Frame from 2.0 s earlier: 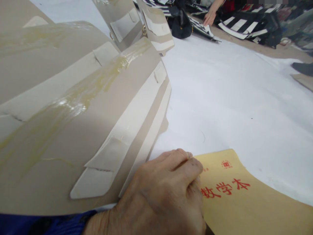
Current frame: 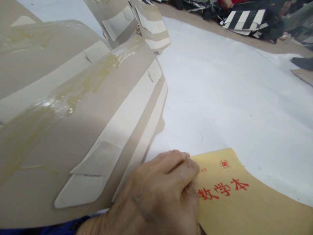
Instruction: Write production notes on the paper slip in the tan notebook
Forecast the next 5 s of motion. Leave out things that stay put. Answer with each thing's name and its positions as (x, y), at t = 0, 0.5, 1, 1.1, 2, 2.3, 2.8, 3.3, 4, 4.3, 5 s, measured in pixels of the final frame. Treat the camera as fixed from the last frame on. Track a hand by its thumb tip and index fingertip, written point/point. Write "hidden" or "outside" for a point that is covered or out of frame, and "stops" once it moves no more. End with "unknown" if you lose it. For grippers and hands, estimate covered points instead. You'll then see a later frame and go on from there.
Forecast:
tan notebook: (235, 202) (247, 227) outside outside outside outside outside outside hidden hidden hidden
left hand: (190, 184)/(198, 183) (196, 196)/(198, 204) (222, 211)/(207, 201) (224, 213)/(209, 198) outside/(210, 207) outside/(215, 211) outside/(220, 207) unknown

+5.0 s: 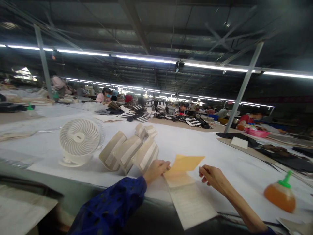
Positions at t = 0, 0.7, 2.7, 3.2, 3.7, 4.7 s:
tan notebook: (187, 189) (189, 196) (178, 177) stops
red pencil: hidden hidden (206, 168) (195, 176) stops
left hand: (169, 161)/(169, 171) (174, 184)/(169, 175) (167, 165)/(161, 171) (168, 165)/(164, 172) stops
right hand: (197, 167)/(199, 175) (189, 173)/(189, 171) (196, 171)/(194, 175) (179, 182)/(183, 183) stops

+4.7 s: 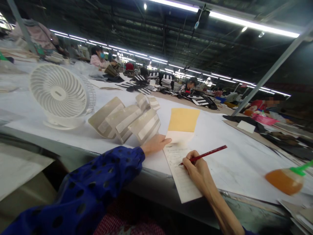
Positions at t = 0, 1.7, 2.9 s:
red pencil: (203, 155) (208, 146) (177, 147)
right hand: (184, 159)/(187, 161) (201, 147)/(198, 150) (188, 149)/(183, 149)

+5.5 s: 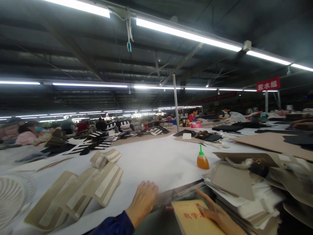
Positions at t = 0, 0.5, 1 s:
tan notebook: (196, 219) (171, 194) hidden
left hand: (151, 197)/(156, 192) (152, 184)/(153, 189) (152, 185)/(154, 191)
right hand: (200, 205)/(195, 193) (184, 184)/(184, 180) unknown

